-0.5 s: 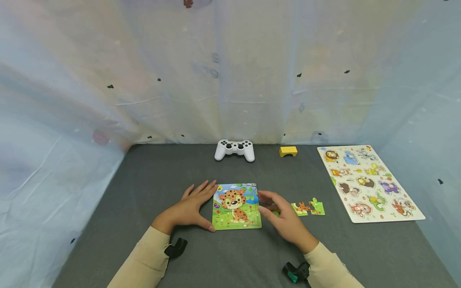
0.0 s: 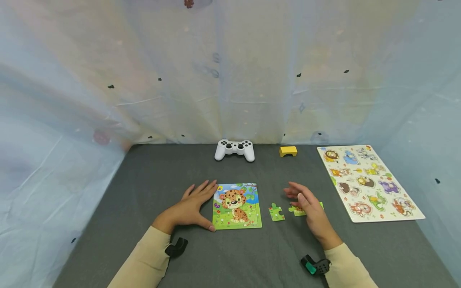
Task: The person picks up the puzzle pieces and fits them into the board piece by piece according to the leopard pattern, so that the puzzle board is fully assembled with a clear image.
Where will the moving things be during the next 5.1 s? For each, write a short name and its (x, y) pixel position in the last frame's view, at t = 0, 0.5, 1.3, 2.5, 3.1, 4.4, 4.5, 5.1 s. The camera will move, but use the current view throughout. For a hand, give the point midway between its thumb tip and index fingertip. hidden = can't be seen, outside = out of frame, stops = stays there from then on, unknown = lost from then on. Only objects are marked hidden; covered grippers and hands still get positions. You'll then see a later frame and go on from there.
green grass corner jigsaw piece: (277, 213) (276, 213) (268, 213) (223, 217) stops
right hand: (291, 190) (271, 212) (267, 208) (219, 214) (219, 217) (241, 212) (247, 210) (297, 193)

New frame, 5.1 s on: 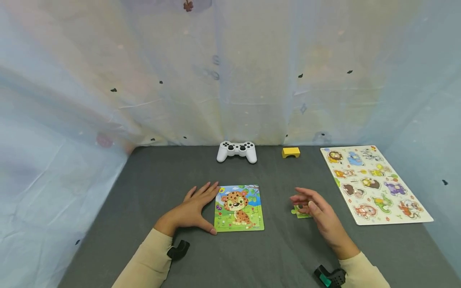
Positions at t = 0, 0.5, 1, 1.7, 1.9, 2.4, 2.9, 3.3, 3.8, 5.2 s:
orange leopard body jigsaw piece: (301, 212) (301, 212) (303, 211) (304, 210) (307, 209) (299, 211) (279, 221) (264, 225) (243, 217) (239, 221)
right hand: (300, 195) (323, 189) (302, 208) (302, 211) (303, 208) (296, 209) (279, 218) (264, 220) (243, 214) (239, 226)

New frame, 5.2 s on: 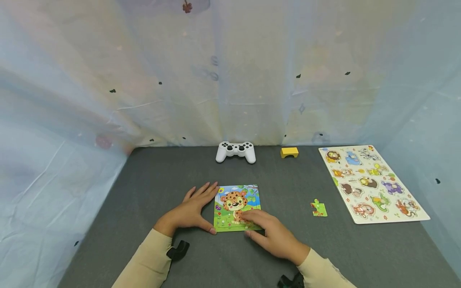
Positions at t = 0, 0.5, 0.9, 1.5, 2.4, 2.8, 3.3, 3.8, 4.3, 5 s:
green jigsaw piece with leopard tail: (319, 209) (319, 209) (319, 209) (319, 209) (319, 207) (319, 207) (296, 212) (277, 214) (258, 217) (253, 219)
right hand: (239, 226) (261, 214) (288, 201) (334, 185) (312, 206) (309, 206) (292, 208) (276, 213) (259, 216) (248, 224)

